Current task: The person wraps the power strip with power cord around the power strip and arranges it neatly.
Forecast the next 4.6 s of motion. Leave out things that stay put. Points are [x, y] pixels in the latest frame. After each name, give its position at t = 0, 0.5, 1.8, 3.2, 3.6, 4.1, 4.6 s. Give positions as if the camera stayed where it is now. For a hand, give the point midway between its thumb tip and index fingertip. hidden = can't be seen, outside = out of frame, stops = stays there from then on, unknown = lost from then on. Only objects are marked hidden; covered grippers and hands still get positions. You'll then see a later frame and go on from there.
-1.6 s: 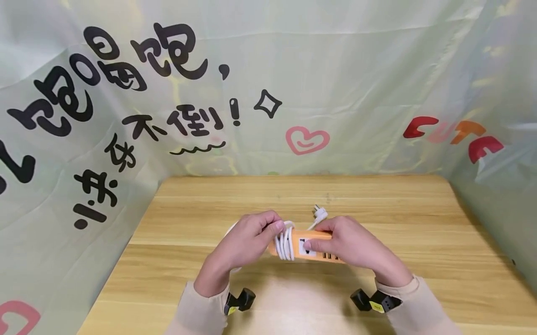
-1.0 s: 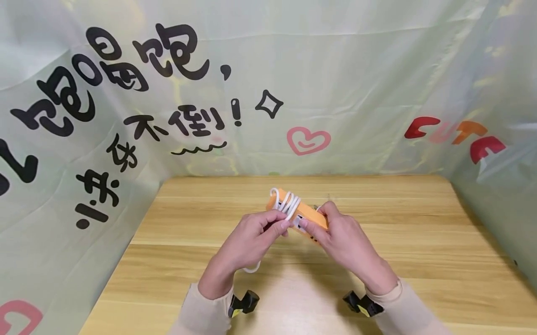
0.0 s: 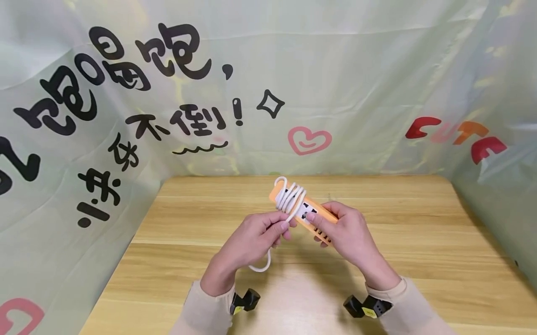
orange power strip with white cord: [305, 210] [311, 204] [321, 201] [314, 216] [314, 224] [310, 256] [302, 271]
left hand: [296, 227] [290, 223] [289, 239] [285, 253] [283, 252] [281, 249] [283, 242]
right hand: [315, 215] [322, 207] [332, 203] [325, 216] [324, 224] [320, 257] [313, 274]

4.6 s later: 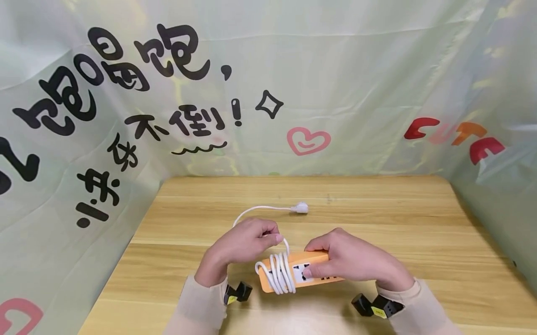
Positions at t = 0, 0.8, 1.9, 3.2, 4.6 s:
orange power strip with white cord: [300, 272] [300, 225] [304, 211] [320, 197] [323, 209]
left hand: [281, 243] [285, 226] [299, 224] [300, 229] [291, 249]
right hand: [311, 275] [312, 232] [317, 214] [335, 201] [337, 213]

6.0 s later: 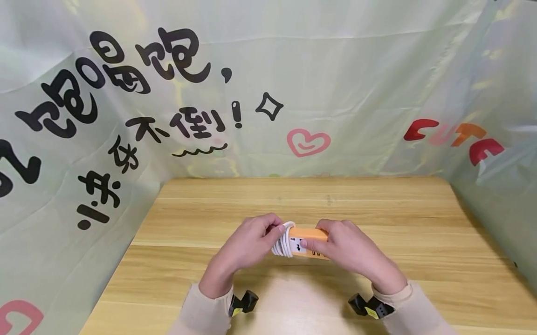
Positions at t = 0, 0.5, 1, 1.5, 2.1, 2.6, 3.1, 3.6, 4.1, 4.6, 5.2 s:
orange power strip with white cord: [300, 242] [299, 226] [306, 213] [312, 207] [314, 208] [312, 219] [310, 271] [306, 284] [301, 280] [293, 252] [297, 240]
left hand: [290, 232] [297, 236] [304, 238] [303, 226] [287, 238] [286, 243] [284, 254] [287, 250] [289, 246] [294, 231] [306, 236]
right hand: [315, 245] [314, 229] [322, 216] [326, 211] [328, 212] [326, 220] [325, 262] [323, 279] [315, 278] [306, 257] [304, 246]

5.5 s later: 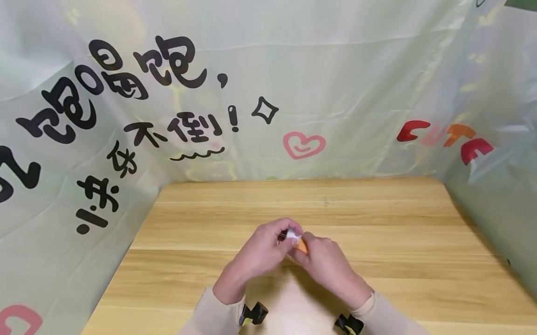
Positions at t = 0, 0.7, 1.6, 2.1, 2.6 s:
orange power strip with white cord: [295, 244] [296, 235] [296, 232] [297, 239] [297, 236]
left hand: [303, 238] [299, 224] [296, 230] [296, 236] [295, 235]
right hand: [301, 250] [301, 223] [310, 231] [315, 238] [318, 243]

